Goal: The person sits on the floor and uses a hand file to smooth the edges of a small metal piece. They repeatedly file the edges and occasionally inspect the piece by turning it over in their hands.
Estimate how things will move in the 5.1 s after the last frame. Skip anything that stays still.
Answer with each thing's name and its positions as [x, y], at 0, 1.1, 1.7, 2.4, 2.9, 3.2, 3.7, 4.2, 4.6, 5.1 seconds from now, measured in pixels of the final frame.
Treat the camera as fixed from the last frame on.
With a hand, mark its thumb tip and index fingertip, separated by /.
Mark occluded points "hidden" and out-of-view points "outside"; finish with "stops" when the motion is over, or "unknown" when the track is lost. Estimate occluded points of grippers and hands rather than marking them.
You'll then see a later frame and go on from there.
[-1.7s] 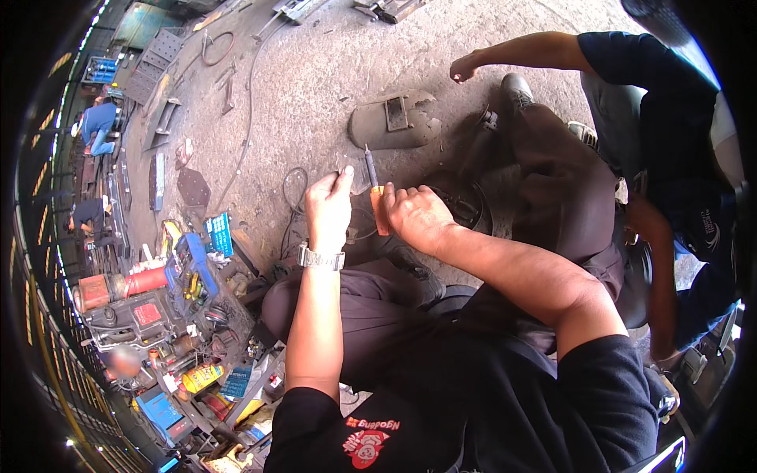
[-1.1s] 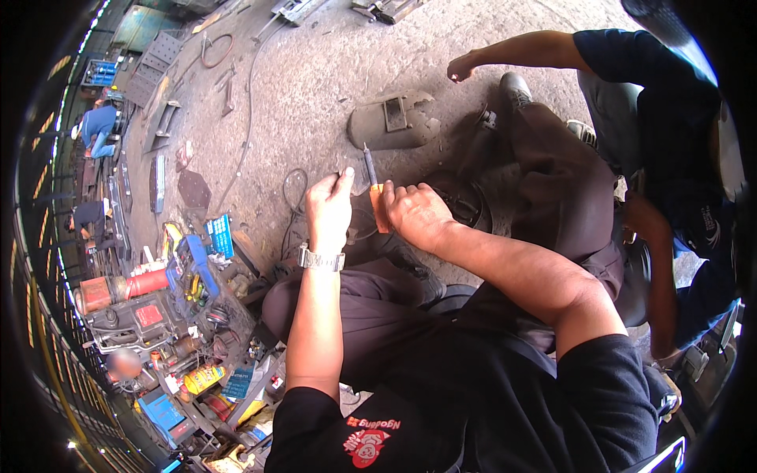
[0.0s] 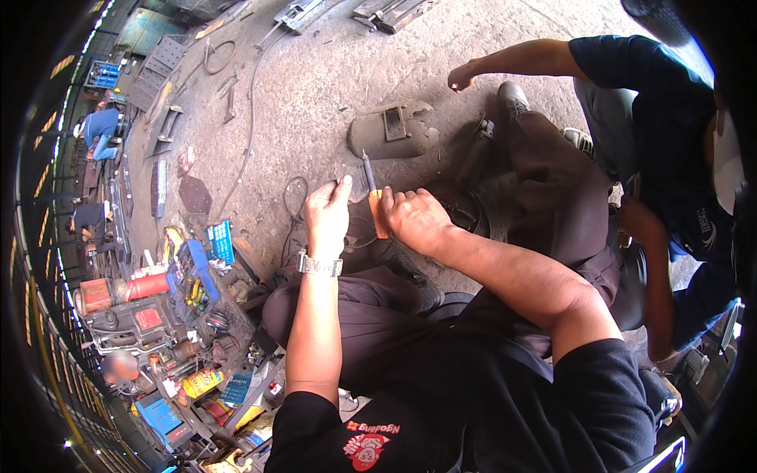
orange-handled soldering iron: [374, 196] [371, 204] [385, 200] [391, 194] [385, 198] [375, 207] stops
small translucent grey sheet: [356, 181] [353, 184] [358, 172] [364, 167] [355, 170] [362, 188] [360, 189] [357, 185] stops
left hand: [347, 182]/[345, 201] [343, 176]/[343, 202] [362, 175]/[360, 192] [366, 169]/[366, 186] [356, 169]/[360, 187] [350, 177]/[352, 198] [346, 179]/[344, 199] [342, 178]/[344, 199] stops
right hand: [400, 216]/[392, 191] [400, 223]/[389, 196] [410, 214]/[394, 189] [415, 215]/[406, 194] [408, 222]/[395, 194] [400, 225]/[395, 210] [399, 229]/[395, 212] [397, 230]/[392, 210] [395, 229]/[392, 209] [397, 227]/[389, 203]

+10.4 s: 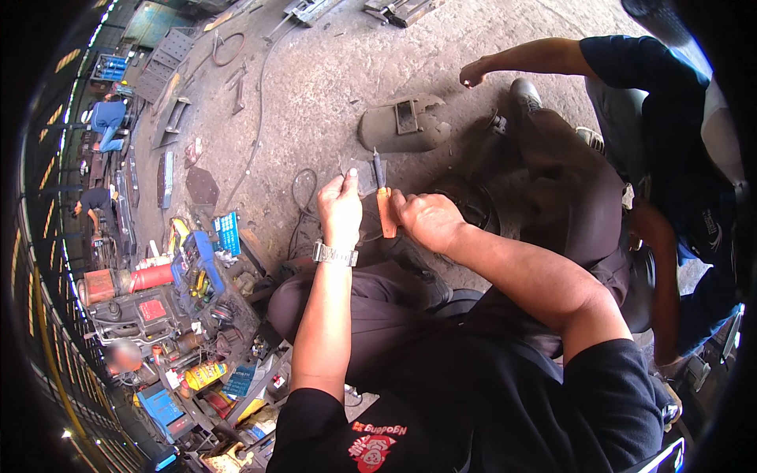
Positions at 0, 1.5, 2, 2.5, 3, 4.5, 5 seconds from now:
orange-handled soldering iron: [383, 194] [399, 191] [406, 187] [402, 179] [410, 188] [422, 200] [400, 195]
small translucent grey sheet: [363, 176] [374, 166] [378, 164] hidden hidden [198, 311] [288, 180]
left hand: [350, 170]/[353, 195] [371, 166]/[371, 186] [378, 166]/[378, 182] [385, 177]/[384, 187] [395, 181]/[391, 190] [198, 327]/[194, 311] [281, 187]/[284, 179]
right hand: [411, 218]/[406, 202] [422, 219]/[417, 199] [423, 221]/[419, 196] [420, 236]/[420, 213] [420, 241]/[421, 214] [438, 216]/[425, 200] [418, 223]/[411, 196]

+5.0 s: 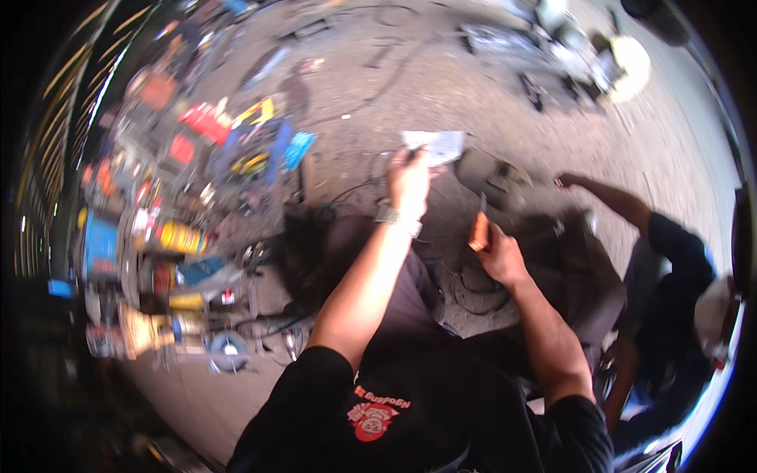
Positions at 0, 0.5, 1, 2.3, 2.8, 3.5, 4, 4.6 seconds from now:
orange-handled soldering iron: [481, 221] [468, 202] [467, 207] stops
small translucent grey sheet: [433, 147] [457, 171] [457, 182] [458, 190] stops
left hand: [425, 147]/[429, 144] [447, 172]/[451, 178] [451, 183]/[454, 186] [453, 187]/[454, 197] [453, 187]/[451, 199] stops
right hand: [479, 249]/[487, 227] [472, 236]/[480, 201] [473, 239]/[478, 225] [475, 238]/[476, 231] stops

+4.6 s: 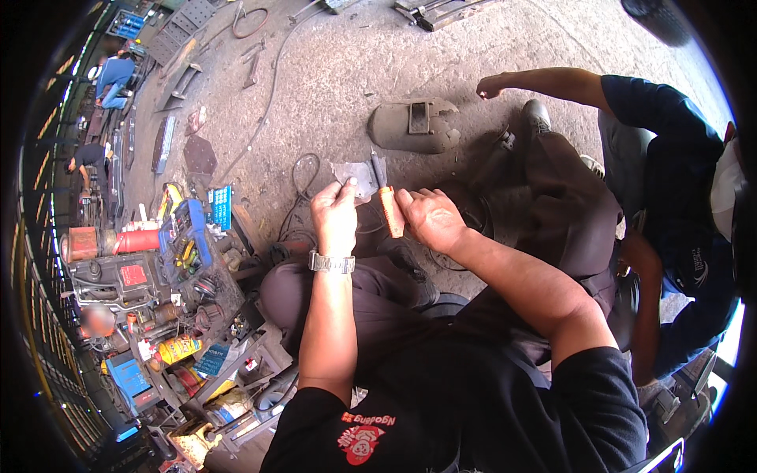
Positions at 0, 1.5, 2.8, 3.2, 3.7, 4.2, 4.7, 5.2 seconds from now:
left hand: [352, 179]/[356, 196] [346, 183]/[352, 182] [350, 180]/[354, 190] [349, 179]/[354, 190] [347, 182]/[352, 181] stops

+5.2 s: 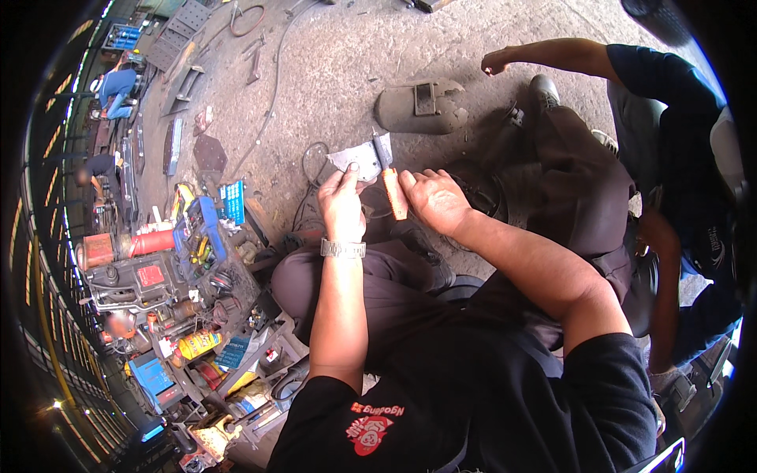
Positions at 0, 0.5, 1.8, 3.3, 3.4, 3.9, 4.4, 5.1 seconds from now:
orange-handled soldering iron: [389, 175] [388, 173] [388, 171] [412, 124] [419, 125] [425, 128] [426, 131] [425, 136]
small translucent grey sheet: [360, 160] [359, 158] [355, 159] [372, 171] [373, 171] [382, 172] stops
left hand: [353, 165]/[362, 168] [352, 165]/[361, 170] [347, 165]/[357, 169] [365, 174]/[365, 168] [368, 174]/[367, 168] [377, 175]/[373, 172] stops
right hand: [416, 198]/[411, 186] [415, 199]/[411, 187] [412, 195]/[410, 183] [393, 154]/[402, 144] [398, 154]/[407, 147] [409, 158]/[414, 151] [408, 162]/[415, 154] [408, 166]/[416, 154]

